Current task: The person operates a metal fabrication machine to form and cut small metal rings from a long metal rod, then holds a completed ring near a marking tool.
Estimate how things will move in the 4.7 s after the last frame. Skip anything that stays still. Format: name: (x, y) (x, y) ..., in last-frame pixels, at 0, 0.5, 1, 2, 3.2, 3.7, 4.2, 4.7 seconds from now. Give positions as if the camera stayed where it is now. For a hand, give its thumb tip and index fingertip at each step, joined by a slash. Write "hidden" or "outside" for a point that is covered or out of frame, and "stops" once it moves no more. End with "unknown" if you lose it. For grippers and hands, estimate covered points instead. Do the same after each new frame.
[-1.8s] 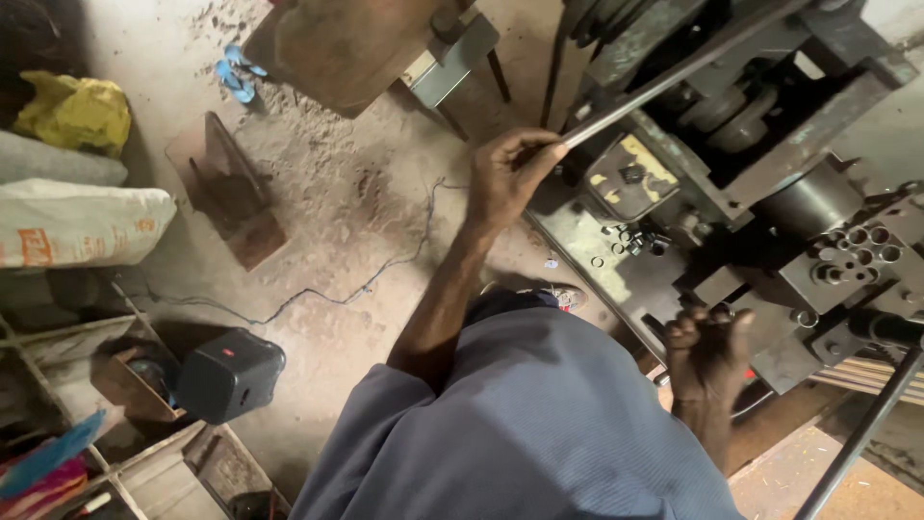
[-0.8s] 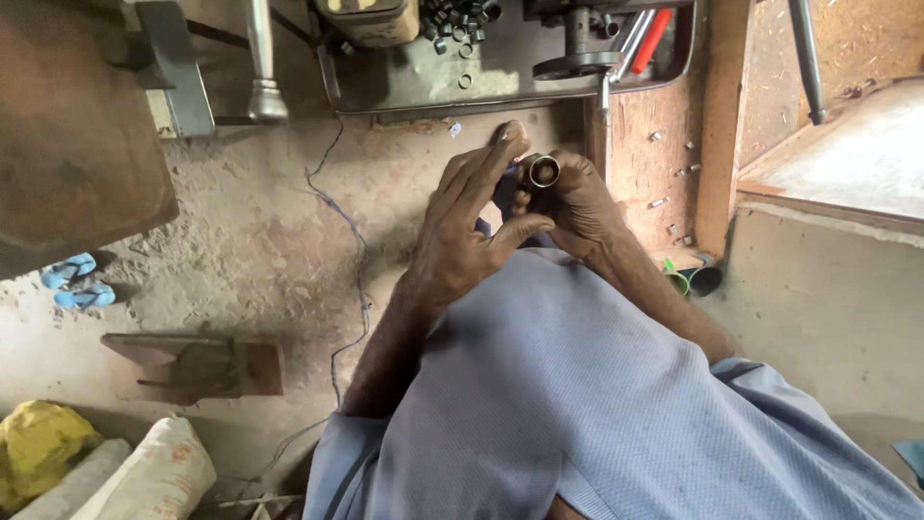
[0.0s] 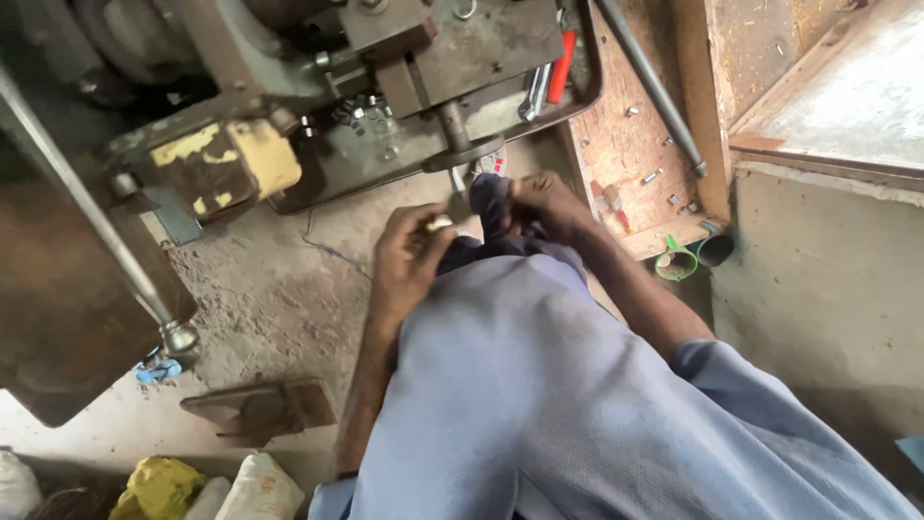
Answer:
small metal ring: (440, 222) (406, 169) (402, 144) (411, 127) (402, 167) (414, 196) (426, 214) (429, 231)
red-handled tool: (562, 66) (544, 72) (568, 95) (462, 124) (442, 162) (458, 185) (457, 204) (465, 219)
left hand: (452, 234)/(445, 207) (408, 191)/(389, 154) (401, 171)/(384, 125) (413, 148)/(400, 104) (406, 180)/(399, 148) (437, 211)/(413, 168) (437, 227)/(423, 196) (442, 246)/(432, 219)
right hand: (508, 193)/(509, 213) (527, 96)/(547, 87) (562, 128)/(572, 118) (470, 155)/(465, 104) (455, 183)/(445, 145) (464, 206)/(453, 163) (469, 223)/(458, 185) (477, 240)/(466, 202)

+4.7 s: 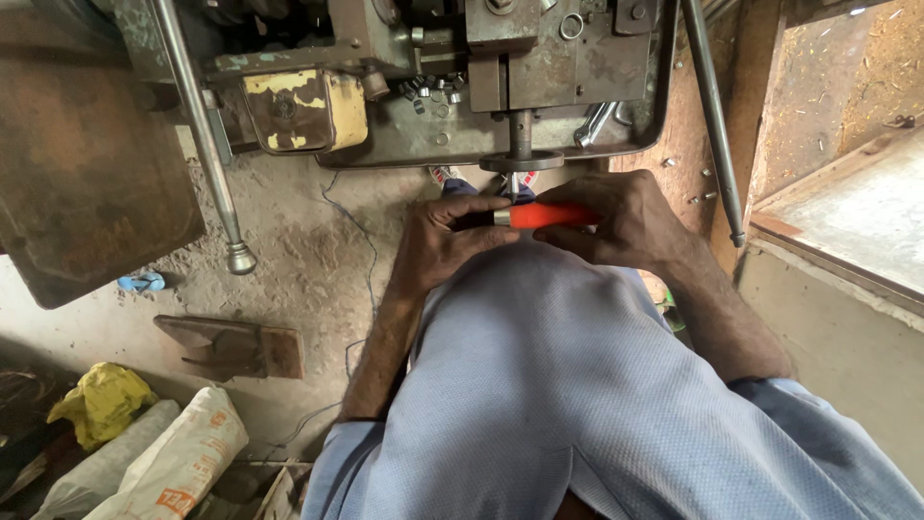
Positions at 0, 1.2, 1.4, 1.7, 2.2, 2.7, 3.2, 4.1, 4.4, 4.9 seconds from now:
red-handled tool: (553, 215) (635, 114) stops
left hand: (512, 235)/(506, 206) (459, 171)/(437, 154) (434, 230)/(414, 221) (421, 281)/(398, 279) (424, 272)/(406, 266) (415, 270)/(400, 269) (411, 275)/(402, 269) (398, 273)/(423, 274) (395, 278)/(422, 277) (395, 270)/(411, 272)
right hand: (546, 239)/(547, 198) (618, 145)/(642, 129) (599, 156)/(612, 138) (571, 47)/outside outside outside (554, 19)/outside outside outside outside

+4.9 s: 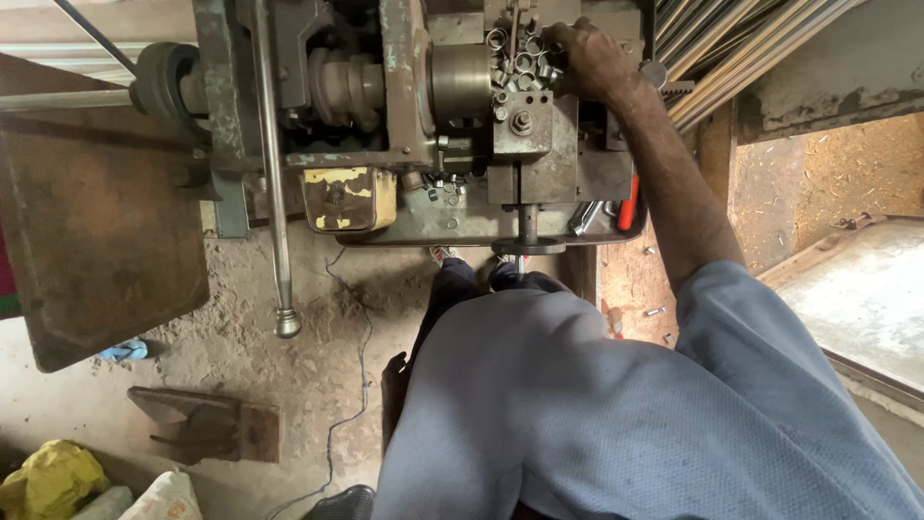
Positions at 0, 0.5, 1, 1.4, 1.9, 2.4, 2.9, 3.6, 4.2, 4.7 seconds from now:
bunch of cut metal rings: (521, 61) (518, 63) (519, 59) (515, 55) (513, 60) (503, 68) (509, 71) hidden hidden hidden
left hand: (397, 343)/(411, 345) (416, 339)/(402, 333) (417, 342)/(401, 335) stops
right hand: (558, 84)/(549, 38) (533, 78)/(534, 44) (532, 86)/(555, 29) (520, 89)/(534, 42) (536, 65)/(540, 31) (518, 72)/(511, 48) (521, 82)/(524, 61) (508, 76)/(496, 66) (527, 49)/(522, 34) (544, 51)/(536, 39)

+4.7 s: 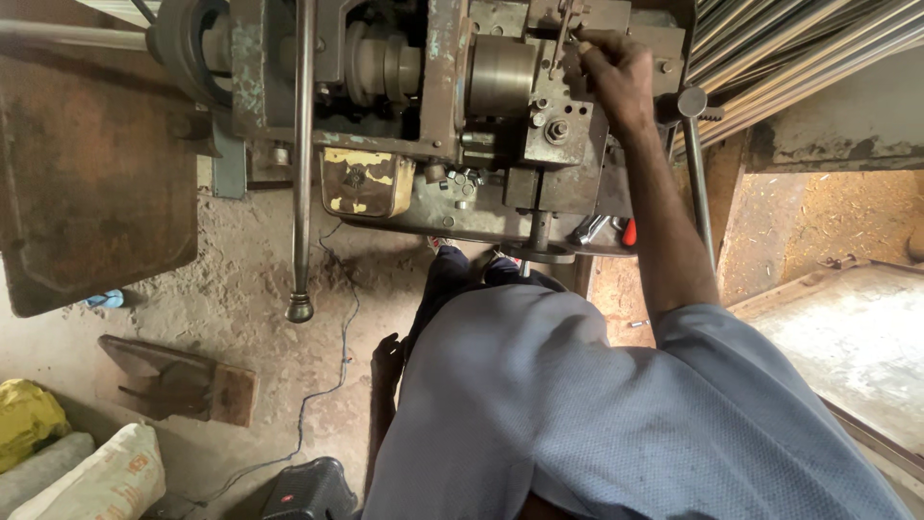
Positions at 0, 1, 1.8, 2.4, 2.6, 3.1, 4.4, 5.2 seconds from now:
shiny steel lever with knob: (305, 139) (305, 139) (305, 139) (272, 96) (266, 95) (271, 87) (197, 56) (197, 56)
dark steel feed lever: (700, 191) (700, 191) (700, 191) (700, 191) (700, 191) (700, 191) (649, 198) (698, 136)
left hand: (411, 331)/(397, 325) (400, 332)/(390, 325) (264, 304)/(175, 290) (289, 251)/(235, 197) (280, 253)/(239, 196) (292, 244)/(270, 197) (727, 381)/(787, 357) outside
right hand: (586, 54)/(579, 41) (574, 223)/(590, 230) (462, 153)/(461, 131) (472, 144)/(472, 132) (479, 150)/(479, 141) (451, 187)/(450, 154) (619, 256)/(638, 256) (644, 283)/(661, 276)

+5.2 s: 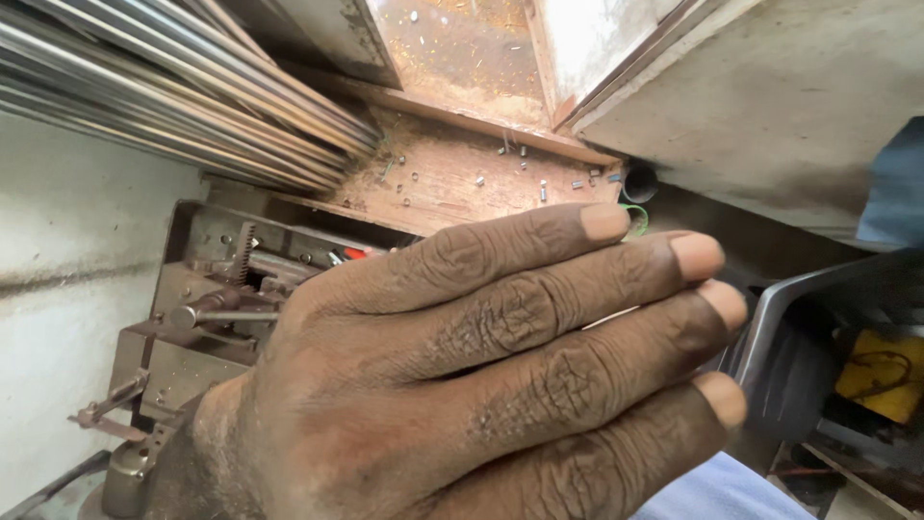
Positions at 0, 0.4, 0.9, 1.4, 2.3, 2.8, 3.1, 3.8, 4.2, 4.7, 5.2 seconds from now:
dark steel feed lever: (245, 315) (311, 322) (273, 324) (245, 347) hidden hidden (307, 251) (327, 284) (341, 289) stops
left hand: (679, 433)/(760, 379) (334, 412)/(409, 340) outside outside outside outside outside outside outside outside outside
right hand: (411, 310)/(413, 286) (396, 330)/(393, 308) (354, 324)/(340, 287) (305, 339)/(278, 310) unknown

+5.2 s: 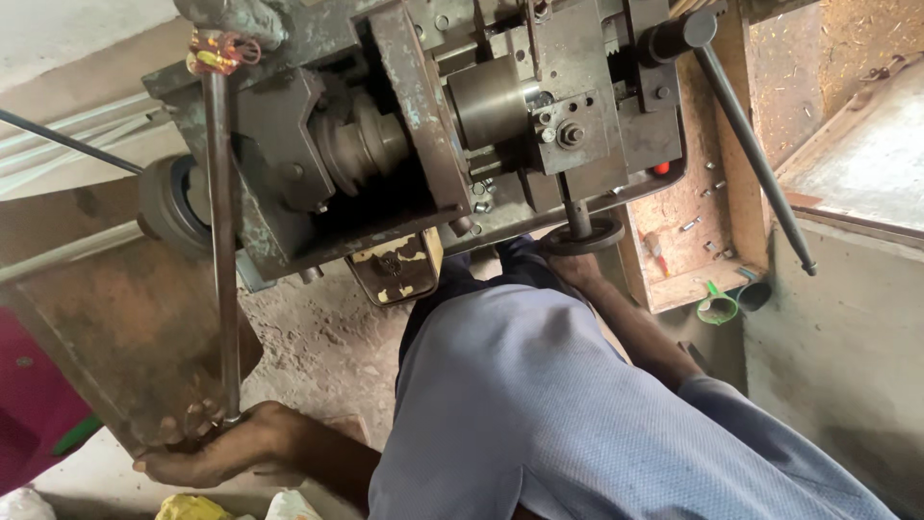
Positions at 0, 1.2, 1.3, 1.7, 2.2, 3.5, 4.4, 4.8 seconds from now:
left hand: (153, 470)/(153, 424) (140, 449)/(159, 430) (140, 449)/(157, 431) (142, 447)/(149, 430) (142, 455)/(145, 431) (151, 452)/(168, 437) (147, 464)/(134, 434) (148, 457)/(138, 431)
right hand: (538, 251)/(541, 249) (555, 253)/(555, 244) (547, 263)/(548, 256) (624, 223)/(595, 241) (638, 218)/(628, 238) (562, 252)/(562, 256) (576, 262)/(568, 259) (577, 255)/(571, 267)

